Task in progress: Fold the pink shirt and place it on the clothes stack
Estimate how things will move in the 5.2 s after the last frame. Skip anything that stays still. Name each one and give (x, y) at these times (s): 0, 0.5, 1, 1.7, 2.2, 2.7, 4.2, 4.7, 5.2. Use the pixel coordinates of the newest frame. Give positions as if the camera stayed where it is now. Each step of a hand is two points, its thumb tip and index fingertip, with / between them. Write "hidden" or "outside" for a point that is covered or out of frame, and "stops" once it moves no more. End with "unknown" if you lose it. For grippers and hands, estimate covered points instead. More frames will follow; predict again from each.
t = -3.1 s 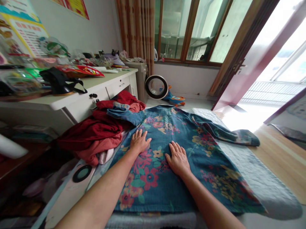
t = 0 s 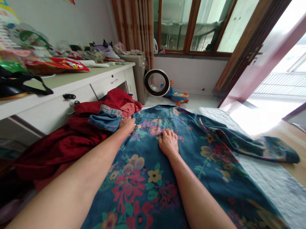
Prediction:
left hand: (135, 124)/(134, 122) (132, 121)/(133, 120) (149, 126)/(147, 120) (162, 127)/(162, 123) (170, 131)/(168, 124) (172, 133)/(172, 126) (177, 134)/(173, 127) unknown
right hand: (161, 137)/(161, 134) (161, 137)/(161, 134) (161, 137)/(161, 134) (170, 134)/(167, 132) (174, 135)/(175, 131) (179, 136)/(185, 131) (195, 113)/(196, 113) (182, 122)/(185, 118) (178, 122)/(179, 116)

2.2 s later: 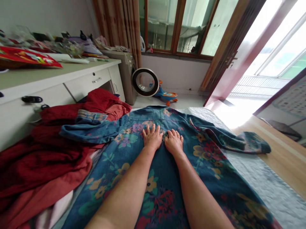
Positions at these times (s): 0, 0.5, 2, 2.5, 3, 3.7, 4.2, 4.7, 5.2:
blue floral shirt: (163, 158) (163, 159) (164, 154) (162, 154) (162, 154) (161, 153) (160, 154) (160, 152) (160, 151)
left hand: (162, 133)/(159, 127) (165, 135)/(164, 128) (169, 136)/(165, 128) unknown
right hand: (167, 137)/(167, 132) (171, 137)/(177, 132) (185, 114)/(186, 113) (174, 123)/(176, 119) (170, 123)/(170, 117) (162, 126)/(159, 121) (159, 128)/(157, 123) stops

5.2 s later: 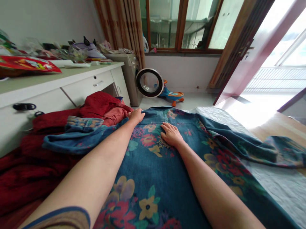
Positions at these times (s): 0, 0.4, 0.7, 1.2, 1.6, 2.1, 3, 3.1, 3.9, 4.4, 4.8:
left hand: (144, 113)/(142, 111) (145, 113)/(145, 111) (147, 108)/(147, 107) (159, 121)/(153, 114) (157, 119)/(153, 115) (169, 143)/(168, 134) (176, 147)/(169, 134) stops
right hand: (161, 133)/(160, 126) (161, 133)/(160, 126) (161, 133)/(160, 125) (161, 133)/(160, 126) (161, 133)/(160, 126) (171, 128)/(170, 125) (181, 122)/(185, 120) (180, 119)/(183, 118) (171, 117)/(176, 113) (180, 116)/(184, 115) (181, 119)/(182, 115)

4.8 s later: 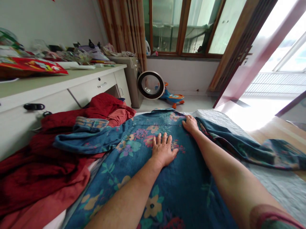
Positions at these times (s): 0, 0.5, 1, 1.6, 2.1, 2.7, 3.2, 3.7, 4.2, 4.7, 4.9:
blue floral shirt: (166, 160) (167, 160) (167, 159) (166, 160) (167, 161) (166, 176) stops
left hand: (178, 149)/(170, 136) (177, 148)/(167, 135) (176, 148)/(164, 135) (176, 147)/(165, 135) (174, 145)/(166, 135) (170, 144)/(166, 136) (169, 152)/(169, 145) (138, 193)/(139, 171) (132, 210)/(134, 184) (150, 212)/(157, 189) (156, 221)/(157, 193)
right hand: (182, 121)/(183, 117) (168, 125)/(169, 120) (161, 121)/(163, 116) (163, 121)/(166, 114) (173, 128)/(176, 123) (185, 145)/(187, 137) (189, 165)/(192, 153) (193, 166)/(194, 155) (155, 201)/(158, 173) outside/(157, 202) outside/(164, 217)

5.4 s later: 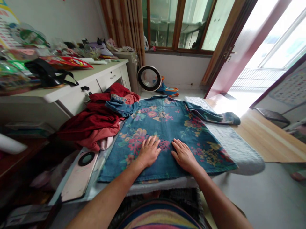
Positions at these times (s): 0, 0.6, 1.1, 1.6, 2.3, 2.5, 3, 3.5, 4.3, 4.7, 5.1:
left hand: (160, 149)/(160, 140) (168, 157)/(169, 145) (168, 157)/(169, 145) (168, 157)/(169, 145) (170, 160)/(169, 145) (169, 160)/(169, 145) (147, 154)/(146, 142) (144, 152)/(142, 141) (139, 152)/(139, 143) (168, 146)/(170, 137) (173, 147)/(172, 138)
right hand: (172, 151)/(171, 142) (183, 148)/(185, 138) (170, 138)/(172, 130) (185, 138)/(190, 132) (183, 152)/(184, 142) (173, 152)/(173, 142) (173, 153)/(172, 143) unknown

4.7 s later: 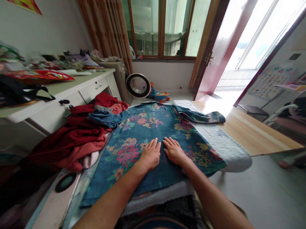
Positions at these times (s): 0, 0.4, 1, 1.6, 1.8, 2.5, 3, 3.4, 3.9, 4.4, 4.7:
right hand: (165, 149)/(163, 141) (178, 149)/(178, 140) (165, 143)/(164, 136) (179, 154)/(179, 144) (180, 156)/(180, 146) (181, 156)/(181, 147) (194, 148)/(193, 143) (205, 145)/(207, 141) (201, 141)/(200, 141) (192, 148)/(193, 150) (189, 158)/(192, 155)

